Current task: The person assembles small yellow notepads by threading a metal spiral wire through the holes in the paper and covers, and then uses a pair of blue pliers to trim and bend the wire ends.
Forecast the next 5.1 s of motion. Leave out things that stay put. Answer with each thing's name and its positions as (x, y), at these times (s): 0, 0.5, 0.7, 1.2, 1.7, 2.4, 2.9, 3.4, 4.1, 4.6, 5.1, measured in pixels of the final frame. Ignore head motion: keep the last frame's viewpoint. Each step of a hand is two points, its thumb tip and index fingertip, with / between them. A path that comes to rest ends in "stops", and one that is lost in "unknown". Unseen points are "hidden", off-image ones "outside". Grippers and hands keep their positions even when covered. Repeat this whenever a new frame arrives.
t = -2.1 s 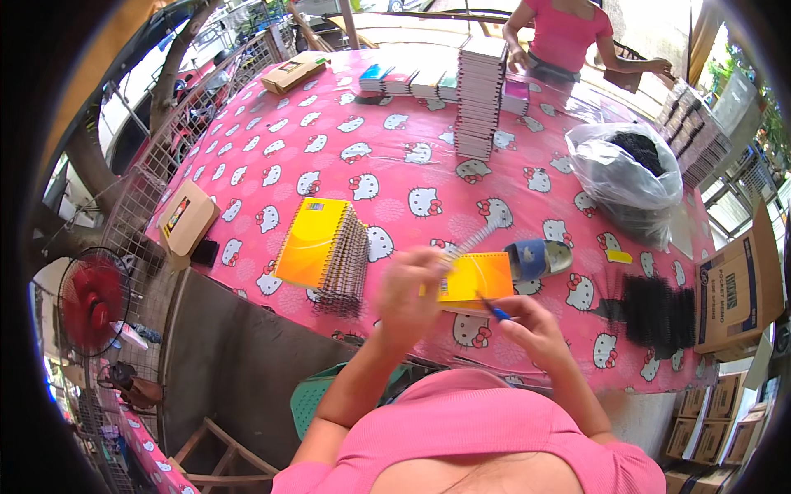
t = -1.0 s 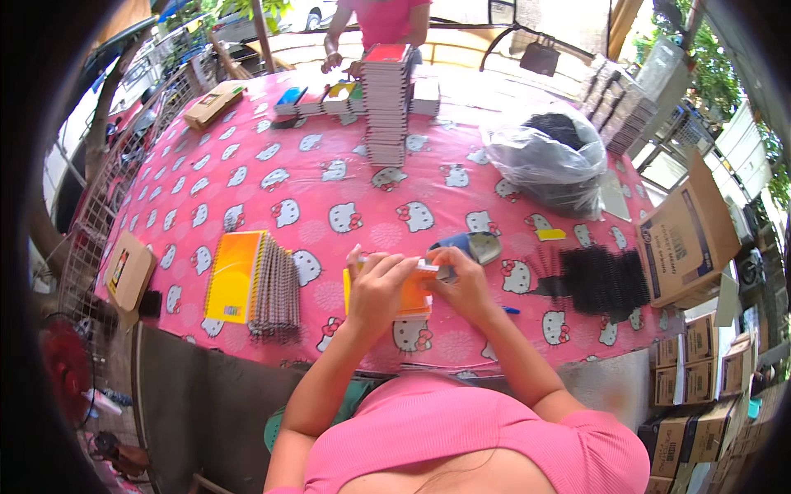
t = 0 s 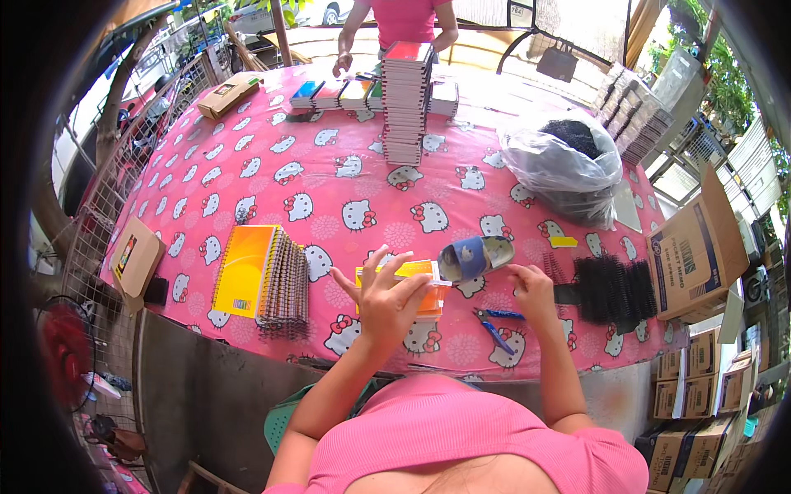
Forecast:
blue slide sandal: (476, 257) (476, 257) (476, 257) (476, 257) (476, 257) (472, 257) (490, 237) (473, 234) (439, 223) (424, 222) (440, 238)
black spiral wire: (509, 277) (473, 286) (468, 286) (488, 308) (488, 301) (492, 300) (490, 290) (440, 276) (422, 263) (419, 268) (420, 261)
left hand: (428, 285)/(424, 278) (427, 288)/(421, 279) (425, 288)/(418, 276) (422, 301)/(420, 288) (420, 298)/(418, 286) (425, 293)/(418, 279) (437, 284)/(425, 267) (416, 270)/(403, 251) (386, 258)/(387, 244) (381, 261)/(383, 249) (398, 264)/(400, 253)
right hand: (513, 281)/(510, 270) (463, 291)/(460, 279) (457, 286)/(456, 272) (506, 300)/(514, 292) (491, 319)/(507, 315) (485, 277)/(490, 244) (492, 262)/(484, 223) (474, 244)/(465, 211) (451, 236)/(439, 203) (445, 231)/(429, 201) (431, 260)/(427, 224)

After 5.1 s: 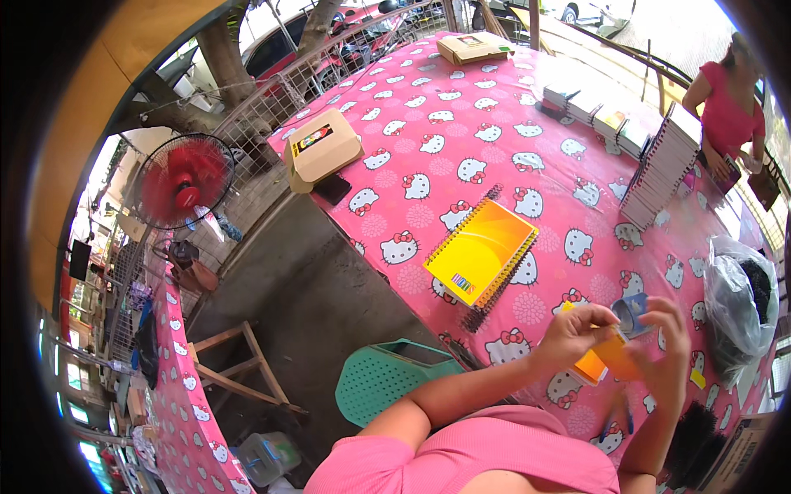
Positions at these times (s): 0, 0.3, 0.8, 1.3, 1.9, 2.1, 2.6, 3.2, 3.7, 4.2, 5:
yellow spiral notepad: (614, 353) (601, 349) (588, 365) (586, 359) (593, 352) (607, 339) (485, 243) stops
black spiral wire: (627, 341) (622, 350) (614, 371) (606, 363) (614, 360) (585, 332) (508, 265) stops
left hand: (605, 328)/(612, 320) (602, 348)/(614, 331) (583, 368)/(599, 352) (586, 363)/(590, 353) (586, 360)/(590, 349) (546, 397)/(587, 358) (402, 269)/(435, 235) (420, 267)/(437, 253) (427, 265)/(437, 253) (512, 415)/(557, 395) (568, 348)/(556, 325)
right hand: (631, 343)/(650, 314) (608, 361)/(628, 342) (595, 369)/(615, 367) (608, 364)/(612, 360) (603, 365)/(610, 348) (621, 359)/(634, 337) (538, 232)/(546, 221) (521, 243)/(532, 222) (616, 322)/(632, 307) (610, 367)/(610, 360) (615, 359)/(603, 359)

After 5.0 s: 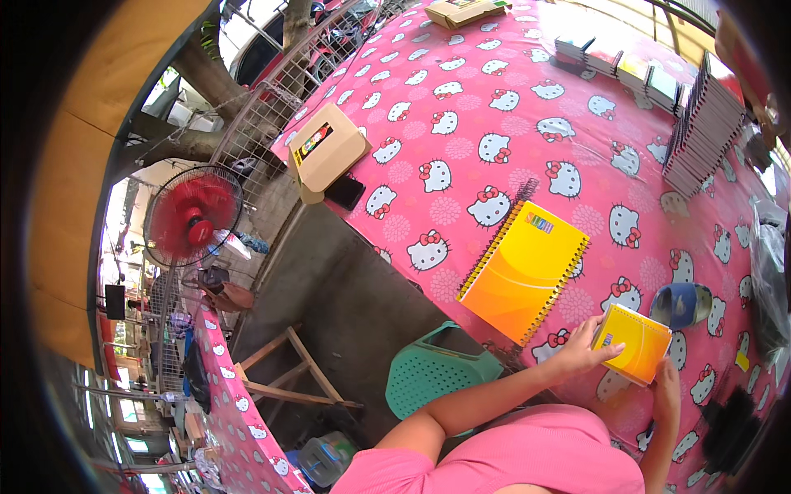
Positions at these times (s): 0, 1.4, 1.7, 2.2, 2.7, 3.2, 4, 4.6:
yellow spiral notepad: (633, 343) (673, 373) (670, 375) (669, 379) (673, 382) (662, 379) (678, 384) (651, 391)
blue slide sandal: (681, 305) (681, 305) (681, 305) (681, 305) (681, 305) (681, 303) (685, 337) (692, 293)
black spiral wire: hidden (720, 387) (710, 383) (671, 378) (666, 378) (669, 381) (668, 369) (649, 348)
left hand: (619, 346)/(605, 316) (648, 359)/(654, 348) (649, 363)/(656, 350) (646, 365)/(654, 352) (639, 363)/(653, 351) (635, 364)/(645, 349) (650, 364)/(658, 344) (627, 352)/(636, 326)
right hand: (666, 354)/(653, 349) (715, 388)/(723, 384) (701, 383)/(709, 369) (664, 381)/(668, 371) (659, 374)/(669, 363) (678, 340)/(697, 314) (694, 354)/(701, 333) (697, 326)/(708, 306)

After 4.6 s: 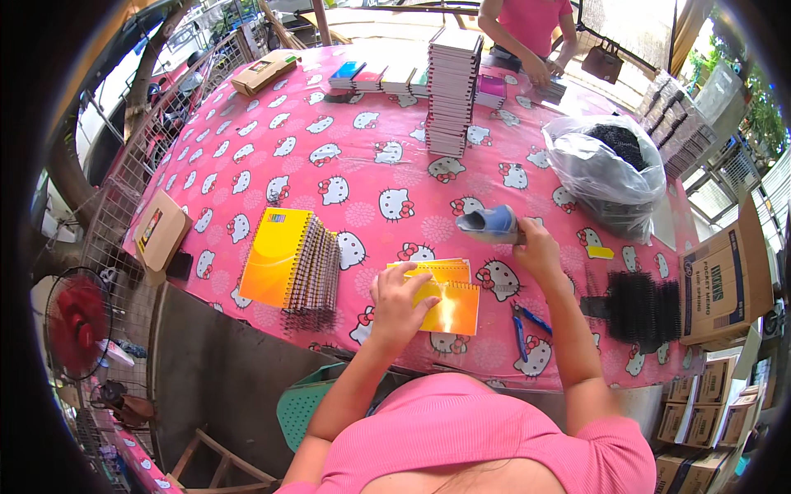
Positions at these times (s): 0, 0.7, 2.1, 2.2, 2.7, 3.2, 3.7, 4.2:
yellow spiral notepad: (445, 308) (436, 293) (434, 294) (435, 290) (430, 295) (419, 296) (411, 299) (428, 328)
blue slide sandal: (492, 226) (499, 248) stops
black spiral wire: (455, 285) (474, 289) (443, 282) (439, 283) (423, 283) (405, 287) (406, 285) (432, 314)
left hand: (434, 299)/(428, 273) (432, 292)/(428, 273) (435, 288)/(420, 277) (435, 290)/(422, 280) (427, 287)/(410, 266) (406, 295)/(403, 276) (397, 292)/(394, 277) (410, 303)/(423, 289)
right hand: (513, 249)/(515, 227) (494, 298)/(495, 284) (460, 308)/(468, 288) (456, 306)/(463, 286) (435, 298)/(445, 281) (414, 314)/(434, 290) (402, 300)/(404, 273) (429, 303)/(419, 290)

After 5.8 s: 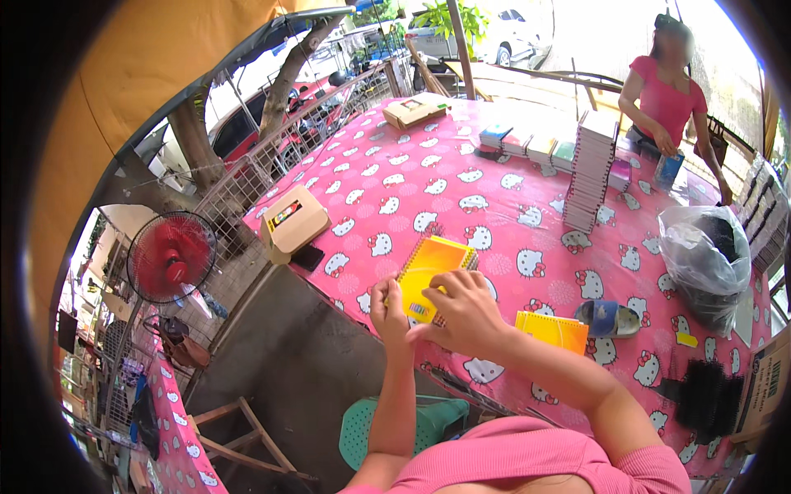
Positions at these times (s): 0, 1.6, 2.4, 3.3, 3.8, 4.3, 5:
right hand: (428, 309)/(431, 286) (554, 441)/(541, 411) (650, 344)/(618, 331) (668, 350)/(646, 334) (672, 348)/(660, 334) (632, 340)/(623, 345) (596, 344)/(582, 351)

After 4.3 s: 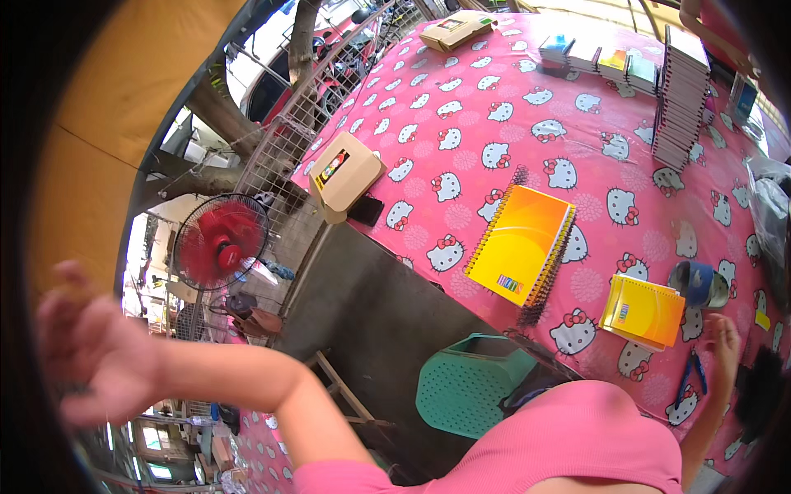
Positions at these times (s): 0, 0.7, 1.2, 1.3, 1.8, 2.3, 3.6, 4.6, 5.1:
yellow spiral notepad: (644, 310) (644, 310) (647, 305) (645, 302) (639, 301) (646, 304) (665, 304) (661, 309) (659, 312)
black spiral wire: hidden hidden hidden hidden hidden hidden (739, 342) (679, 329) (671, 322)
left hand: (90, 406)/(60, 353) (581, 399)/(615, 372) (627, 336)/(613, 288) (628, 322)/(604, 274) (623, 303)/(609, 285) (625, 301)/(606, 278) (652, 312)/(657, 304) (656, 321)/(659, 309) (650, 321)/(652, 307)
right hand: (720, 319)/(709, 319) (685, 315)/(668, 316) (678, 317)/(667, 314) (672, 318)/(664, 312) (677, 321)/(668, 315) (669, 324)/(677, 314) (730, 344)/(736, 342) (678, 333)/(677, 309) (669, 323)/(678, 312)

